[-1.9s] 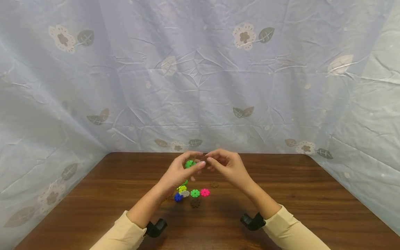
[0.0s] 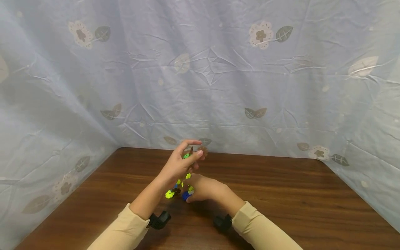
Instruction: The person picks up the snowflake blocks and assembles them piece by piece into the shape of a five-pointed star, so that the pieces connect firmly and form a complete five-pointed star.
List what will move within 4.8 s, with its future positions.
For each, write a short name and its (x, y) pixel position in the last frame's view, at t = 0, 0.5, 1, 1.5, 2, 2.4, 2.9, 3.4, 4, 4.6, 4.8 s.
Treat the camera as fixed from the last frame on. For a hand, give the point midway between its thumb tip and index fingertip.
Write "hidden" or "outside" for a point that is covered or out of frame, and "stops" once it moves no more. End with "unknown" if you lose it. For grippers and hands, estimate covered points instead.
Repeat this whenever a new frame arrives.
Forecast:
green, light-blue and brown snowflake block assembly: (191, 153) (190, 152) (195, 159) (199, 162) (201, 162) (197, 160) (193, 155) stops
blue, white and yellow snowflake block cluster: (188, 193) (197, 180) (218, 154) (223, 148) (221, 148) (217, 148) (217, 150) (216, 154) stops
right hand: (186, 196) (193, 175) (220, 151) (226, 147) (224, 148) (220, 150) (219, 152) (219, 153) (216, 153) stops

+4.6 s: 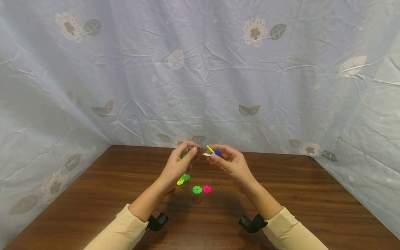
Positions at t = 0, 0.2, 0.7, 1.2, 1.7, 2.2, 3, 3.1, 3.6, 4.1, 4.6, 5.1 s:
green, light-blue and brown snowflake block assembly: (188, 152) (187, 153) (187, 153) (187, 154) (184, 151) (184, 150) (187, 145) stops
blue, white and yellow snowflake block cluster: (211, 152) (210, 153) (210, 153) (210, 154) (207, 156) (207, 156) (205, 157) stops
left hand: (198, 148) (197, 149) (197, 149) (198, 149) (195, 149) (195, 146) (207, 154) stops
right hand: (210, 152) (209, 153) (209, 153) (208, 154) (213, 157) (212, 159) (207, 162) (206, 162) (215, 165) (215, 178) stops

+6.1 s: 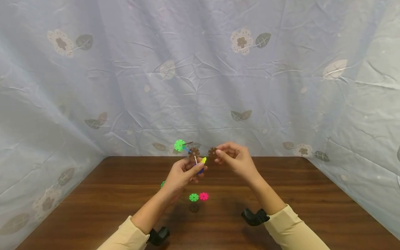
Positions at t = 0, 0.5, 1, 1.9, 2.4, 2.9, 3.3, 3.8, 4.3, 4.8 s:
green, light-blue and brown snowflake block assembly: (186, 148) (188, 146) (187, 146) (189, 145) (189, 145) (184, 147) (179, 148) (165, 143) stops
blue, white and yellow snowflake block cluster: (201, 165) (199, 164) (198, 164) (196, 163) (196, 163) (196, 164) (192, 165) (178, 157) stops
brown snowflake block: (212, 152) (209, 154) (209, 154) (206, 156) (206, 157) (203, 156) (198, 157) (185, 148) stops
left hand: (203, 163) (202, 162) (202, 162) (202, 164) (202, 162) (200, 160) (196, 157) (183, 150) stops
right hand: (215, 152) (213, 154) (212, 154) (209, 155) (209, 156) (208, 155) (203, 157) (193, 164) (178, 178) (179, 187)

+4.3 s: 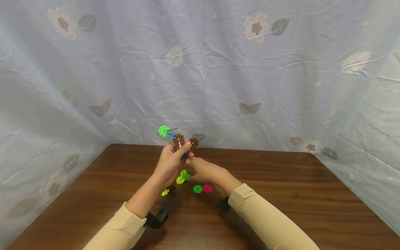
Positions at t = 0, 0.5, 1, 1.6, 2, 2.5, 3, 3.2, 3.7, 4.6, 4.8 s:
green, light-blue and brown snowflake block assembly: (171, 135) (172, 136) (175, 136) (181, 140) (182, 141) (184, 142) (184, 143) (184, 143) (186, 143) stops
blue, white and yellow snowflake block cluster: (184, 151) (184, 151) (186, 154) (191, 158) (192, 160) (193, 161) stops
brown snowflake block: (194, 142) (195, 143) (197, 146) (201, 150) (203, 152) (204, 153) (205, 153) (205, 154) (207, 155) stops
yellow and green snowflake block cluster: (182, 177) (180, 180) (202, 164) (221, 157) (222, 157) (220, 161) stops
left hand: (189, 144) (189, 144) (192, 146) (197, 150) (198, 152) (200, 153) stops
right hand: (183, 171) (184, 179) (198, 165) (219, 157) (220, 157) (217, 158) (217, 157) (217, 156) (217, 156) (214, 158) (214, 158)

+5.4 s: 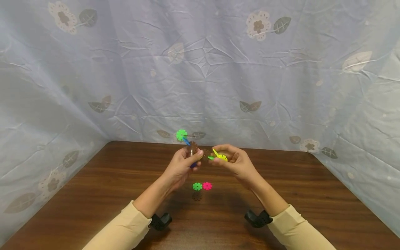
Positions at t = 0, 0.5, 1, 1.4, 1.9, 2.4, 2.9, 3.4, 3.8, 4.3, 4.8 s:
green, light-blue and brown snowflake block assembly: (187, 141) (188, 141) (186, 140) (184, 137) (183, 132) (190, 121) (189, 123) (189, 124) (186, 124) stops
blue, white and yellow snowflake block cluster: (194, 160) (194, 161) (193, 160) (189, 158) (186, 154) (185, 142) (182, 143) (181, 143) (177, 142) (174, 139) (175, 139)
brown snowflake block: (208, 153) (208, 154) (206, 153) (202, 150) (198, 148) (200, 142) (196, 144) (195, 145) (191, 142) (188, 140) (188, 140)
yellow and green snowflake block cluster: (219, 156) (218, 156) (216, 155) (213, 156) (209, 155) (209, 152) (206, 155) (205, 156) (201, 152) stops
left hand: (201, 152) (202, 152) (200, 152) (197, 150) (194, 145) (197, 146) (206, 150) (206, 150) (202, 146) (199, 142) (200, 144)
right hand: (214, 155) (213, 155) (216, 154) (218, 160) (214, 160) (213, 158) (208, 161) (208, 161) (209, 159) (206, 181) (197, 185)

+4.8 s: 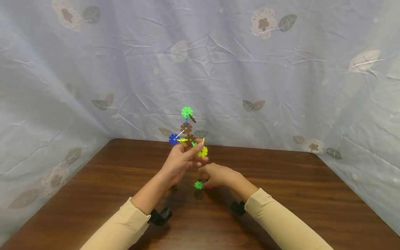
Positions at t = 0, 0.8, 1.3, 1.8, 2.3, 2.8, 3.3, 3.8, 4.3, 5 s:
green, light-blue and brown snowflake block assembly: (187, 120) (190, 122) (194, 123) (200, 126) (201, 126) (203, 127) (203, 128) (204, 125) (207, 127) (204, 129)
blue, white and yellow snowflake block cluster: (177, 138) (179, 139) (182, 140) (185, 141) (187, 141) (187, 141) (187, 141) (187, 137) (189, 133) (185, 134)
brown snowflake block: (191, 139) (193, 140) (195, 142) (199, 144) (200, 145) (200, 145) (200, 146) (199, 142) (197, 143) (193, 144)
yellow and green snowflake block cluster: (201, 149) (202, 152) (204, 154) (207, 158) (207, 159) (207, 159) (206, 160) (205, 157) (201, 157) (195, 158)
green snowflake block: (199, 185) (203, 182) (218, 150) (219, 144) (216, 146) (214, 146) (214, 148) (214, 146) (212, 147) (207, 150)
left hand: (202, 143) (203, 146) (206, 147) (209, 151) (210, 153) (209, 154) (209, 153) (208, 151) (205, 147) (202, 148)
right hand: (199, 184) (202, 179) (219, 148) (221, 143) (217, 144) (215, 144) (215, 145) (215, 144) (213, 145) (209, 149)

